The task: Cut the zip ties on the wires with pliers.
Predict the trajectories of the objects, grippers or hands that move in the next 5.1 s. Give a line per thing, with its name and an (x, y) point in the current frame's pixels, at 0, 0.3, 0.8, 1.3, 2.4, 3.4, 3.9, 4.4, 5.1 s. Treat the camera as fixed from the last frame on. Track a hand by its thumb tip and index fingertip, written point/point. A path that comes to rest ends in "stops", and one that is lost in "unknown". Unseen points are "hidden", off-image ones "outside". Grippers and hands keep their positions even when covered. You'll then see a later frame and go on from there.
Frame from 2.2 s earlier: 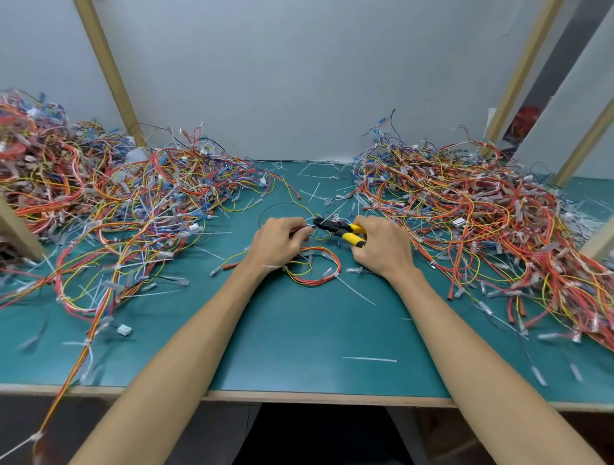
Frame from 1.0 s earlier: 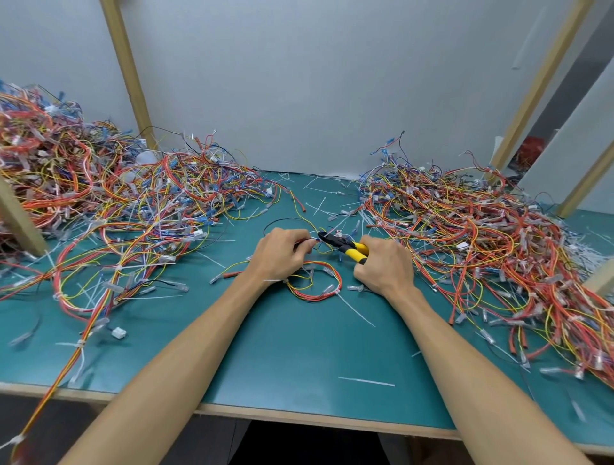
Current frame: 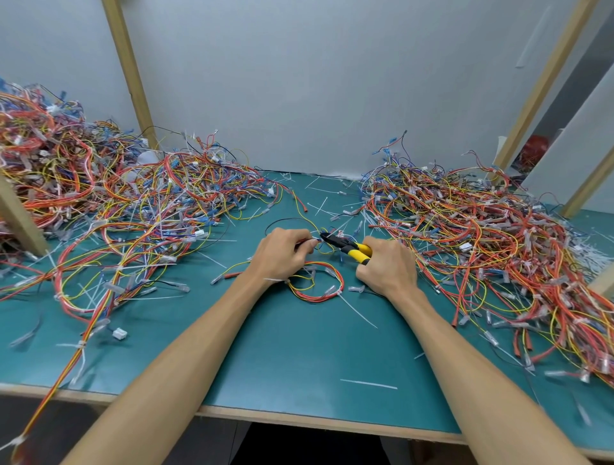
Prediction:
yellow and black pliers: (349, 247) (355, 243) (362, 231) (364, 230) (383, 219) (384, 219) (384, 219) (382, 220) (377, 227)
zip-tied red and yellow wire harness: (313, 277) (312, 277) (312, 277) (312, 275) (312, 269) (307, 261) (333, 265) (303, 219) (342, 244)
left hand: (313, 240)/(309, 253) (312, 238)/(308, 252) (310, 237)/(306, 249) (311, 237)/(308, 249) (313, 231)/(313, 234) (265, 221)/(278, 227) (314, 250)/(316, 251) (298, 190)/(300, 194) (352, 246)/(351, 239)
right hand: (363, 268)/(369, 261) (370, 264)/(376, 258) (373, 251)/(379, 240) (375, 250)/(382, 233) (378, 235)/(389, 224) (379, 235)/(390, 223) (379, 235)/(389, 224) (378, 236)/(388, 224) (355, 230)/(357, 236)

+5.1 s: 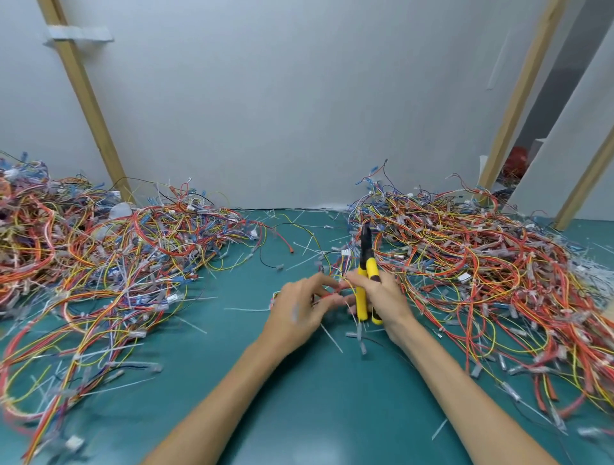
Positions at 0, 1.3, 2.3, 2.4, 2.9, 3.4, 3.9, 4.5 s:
yellow and black pliers: (367, 268) (385, 270) (389, 275) (390, 275) (387, 269) (365, 269) (389, 260) (389, 265)
zip-tied red and yellow wire harness: (332, 290) (326, 298) (358, 329) (355, 327) (340, 314) (326, 322) (332, 308) (329, 308)
left hand: (342, 295)/(340, 287) (292, 251)/(332, 273) (329, 312)/(325, 316) (327, 310)/(317, 314) (314, 291)/(284, 303) (309, 274)/(302, 293) (317, 285)/(305, 300) (310, 299)/(308, 282)
right hand: (344, 275)/(347, 281) (359, 273)/(362, 268) (362, 272)/(365, 269) (362, 272)/(368, 267) (359, 271)/(367, 264) (337, 290)/(346, 278) (355, 269)/(367, 262) (354, 274)/(365, 266)

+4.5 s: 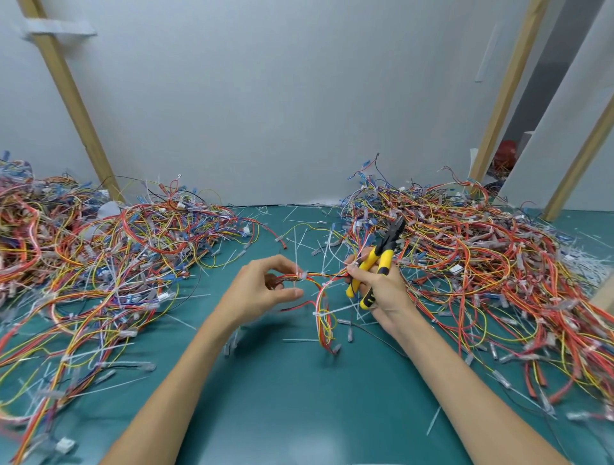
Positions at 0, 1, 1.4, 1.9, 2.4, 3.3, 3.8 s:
yellow and black pliers: (381, 258) (384, 262) (386, 261) (387, 259) (408, 261) (400, 260) (385, 257)
zip-tied red and yellow wire harness: (322, 303) (320, 304) (323, 304) (320, 303) (332, 296) (325, 337) (313, 336)
left hand: (303, 294)/(301, 278) (300, 277)/(295, 297) (296, 280)/(297, 290) (291, 287)/(294, 287) (290, 274)/(284, 280) (319, 286)/(334, 285) (337, 286)/(353, 295)
right hand: (347, 269)/(357, 260) (349, 269)/(359, 260) (352, 268)/(362, 260) (353, 267)/(363, 258) (373, 261)/(383, 257) (361, 258)/(381, 251) (348, 265)/(361, 256)

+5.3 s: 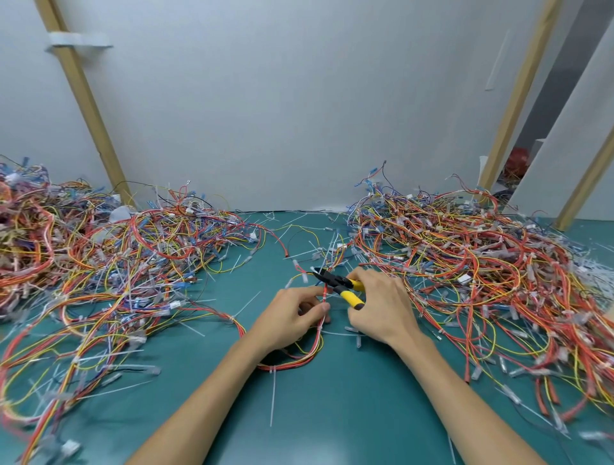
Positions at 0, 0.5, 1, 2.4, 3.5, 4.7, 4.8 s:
zip-tied red and yellow wire harness: (310, 349) (306, 355) (306, 361) (304, 365) (296, 348) (304, 351) (303, 351)
left hand: (327, 303)/(336, 295) (324, 305)/(329, 302) (319, 312)/(319, 305) (319, 313)/(326, 306) (313, 291)/(319, 303) (305, 278)/(317, 295) (305, 278)/(317, 294)
right hand: (352, 306)/(349, 282) (352, 299)/(349, 281) (357, 314)/(358, 307) (356, 314)/(353, 291) (352, 301)/(357, 291) (352, 302)/(352, 292) (352, 300)/(350, 287)

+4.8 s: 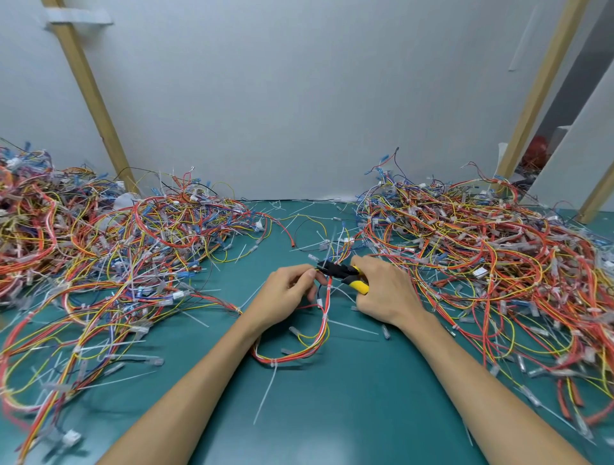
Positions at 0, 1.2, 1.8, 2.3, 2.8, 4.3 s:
yellow and black pliers: (348, 276) (347, 276) (358, 268) (347, 278) stops
left hand: (312, 269)/(325, 286) (311, 272)/(318, 288) (309, 271)/(316, 288) (308, 269)/(309, 279) (309, 272)/(310, 282) (312, 273)/(321, 291)
right hand: (361, 293)/(359, 279) (360, 295)/(353, 266) (367, 286)/(365, 260) (359, 294)/(359, 276) (360, 296)/(358, 283) (364, 292)/(364, 281)

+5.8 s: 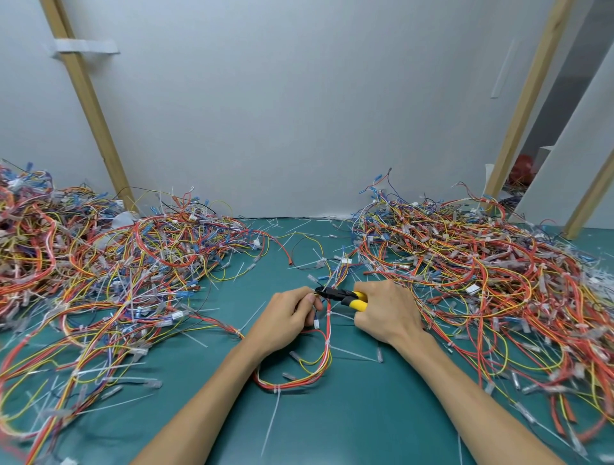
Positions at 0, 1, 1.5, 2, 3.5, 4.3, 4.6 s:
yellow and black pliers: (346, 297) (369, 270) (379, 260) (379, 260) (334, 281) stops
zip-tied red and yellow wire harness: (316, 369) (310, 366) (316, 368) (306, 363) (284, 327) (289, 329) (292, 333)
left hand: (311, 293)/(318, 311) (306, 292)/(313, 296) (331, 302)/(316, 317) (325, 323)/(317, 330) (291, 273)/(300, 282) (298, 278)/(309, 289) (300, 282)/(310, 293)
right hand: (363, 313)/(363, 306) (370, 290)/(388, 266) (367, 260)/(376, 282) (366, 267)/(371, 283) (338, 299)/(343, 272) stops

